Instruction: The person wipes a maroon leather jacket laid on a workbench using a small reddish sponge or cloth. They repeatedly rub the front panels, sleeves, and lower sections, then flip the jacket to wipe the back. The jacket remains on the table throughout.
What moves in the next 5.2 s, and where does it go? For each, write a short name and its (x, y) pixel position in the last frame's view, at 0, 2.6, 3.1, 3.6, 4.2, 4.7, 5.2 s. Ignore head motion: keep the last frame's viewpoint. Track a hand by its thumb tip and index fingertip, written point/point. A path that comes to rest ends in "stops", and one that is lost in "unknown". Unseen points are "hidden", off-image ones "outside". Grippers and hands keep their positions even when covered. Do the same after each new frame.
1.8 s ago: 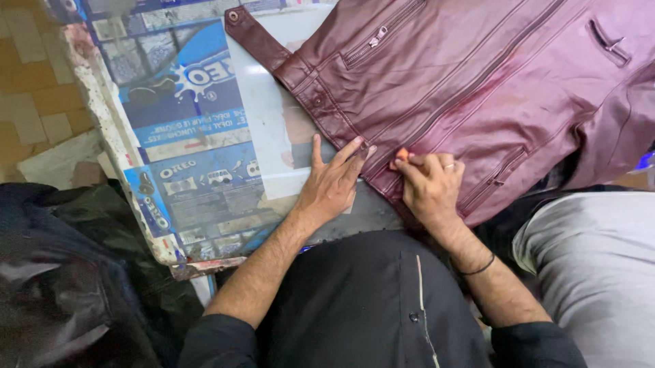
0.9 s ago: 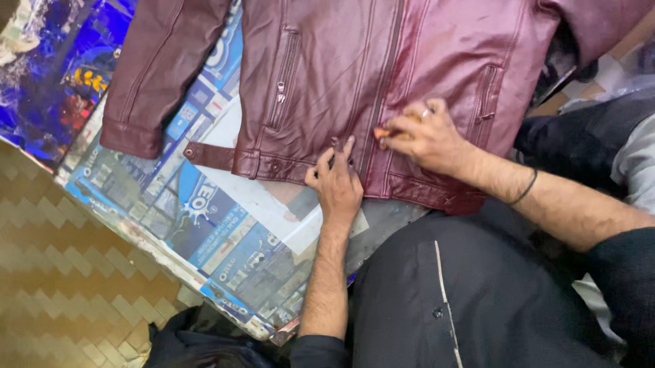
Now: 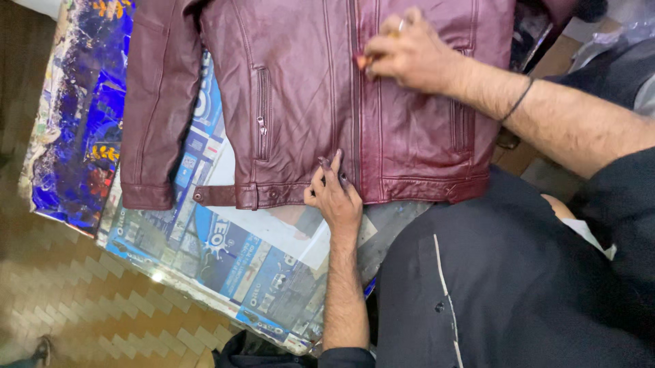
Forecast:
orange sponge stained red: (366, 60) hidden hidden hidden outside outside outside
left hand: (343, 180)/(324, 157) (338, 188)/(326, 165) (339, 186)/(326, 162) (340, 183)/(326, 160) (341, 177)/(330, 157) (344, 180)/(333, 159) (316, 180)/(289, 175)

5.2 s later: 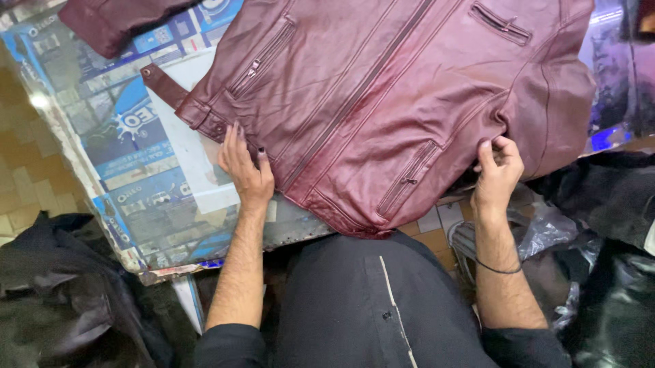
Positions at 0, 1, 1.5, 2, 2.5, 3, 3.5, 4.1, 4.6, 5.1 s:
maroon leather jacket: (370, 77) (370, 77) (370, 77) (330, 78) (232, 39) (238, 27) (230, 25) (231, 35) (231, 28) (235, 36)
left hand: (263, 150)/(244, 127) outside outside outside (289, 158)/(260, 143) (193, 191)/(176, 185) (155, 186)/(129, 188) (263, 225)/(209, 228) (278, 223)/(240, 222) (283, 196)/(265, 185)
right hand: (487, 137)/(486, 137) (510, 131)/(496, 145) (522, 113)/(502, 140) (457, 61)/(477, 69) outside (434, 38)/(450, 14) (416, 107)/(417, 98) (408, 102)/(408, 99) (391, 118)/(409, 111) (416, 100)/(428, 103)

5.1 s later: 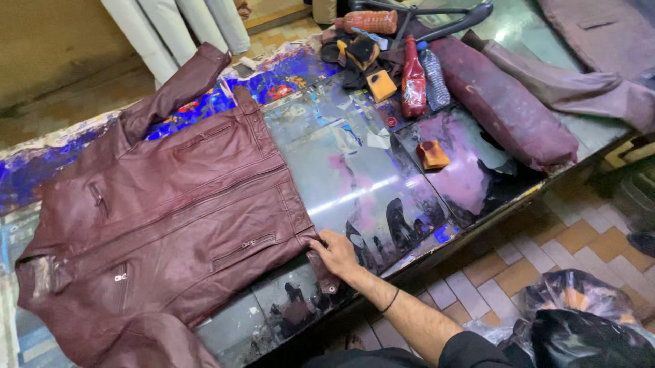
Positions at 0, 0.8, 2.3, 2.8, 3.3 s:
maroon leather jacket: (174, 217) (263, 226) (261, 231) (248, 208) (250, 203)
left hand: (215, 346)/(199, 339) (196, 341)/(190, 336) (154, 177)/(149, 171) unknown
right hand: (309, 239)/(321, 240) (395, 225)/(389, 229) (390, 229)/(385, 233) (388, 210)/(403, 212) (387, 203)/(396, 206)

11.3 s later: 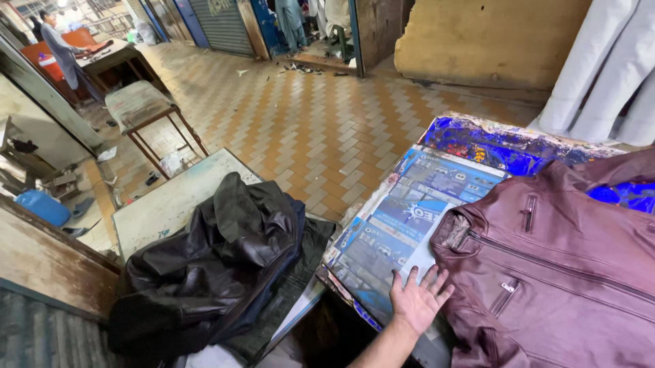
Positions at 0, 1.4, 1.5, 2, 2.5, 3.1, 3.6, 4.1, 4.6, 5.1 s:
maroon leather jacket: (578, 271) (621, 300) (609, 291) (604, 290) (581, 299) (588, 303) stops
left hand: (394, 269)/(417, 263) (454, 309)/(433, 288) (453, 312)/(433, 289) (462, 321)/(442, 282) (446, 323)/(438, 288) outside/(641, 343) outside/(644, 345) outside (519, 321)/(518, 281) (513, 311)/(507, 275)

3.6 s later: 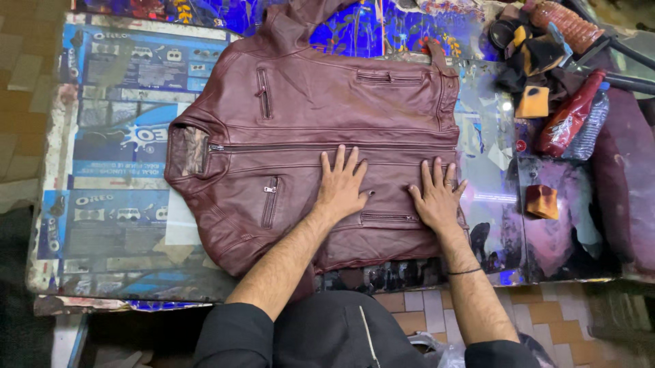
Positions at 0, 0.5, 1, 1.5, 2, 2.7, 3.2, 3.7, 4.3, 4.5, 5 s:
orange sponge stained red: (541, 201) (541, 201) (541, 201) (541, 201) (541, 201) (541, 201) (541, 201) (541, 201) (539, 197) (541, 173) (446, 114)
left hand: (370, 194)/(367, 161) (388, 191)/(390, 161) (294, 191)/(280, 156) (287, 186)/(269, 154) (289, 184)/(271, 153) (290, 185)/(273, 151) (291, 184)/(274, 150) (289, 185)/(272, 153) (282, 185)/(266, 153) (317, 173)/(306, 153) (417, 165)/(412, 140)
right hand: (408, 183)/(425, 156) (415, 179)/(436, 151) (413, 182)/(434, 157) (415, 180)/(434, 153) (415, 177)/(435, 151) (415, 176)/(436, 150) (415, 176)/(438, 149) (420, 177)/(437, 151) (530, 196)/(547, 190) (524, 172)/(539, 161) (435, 120)/(418, 109)

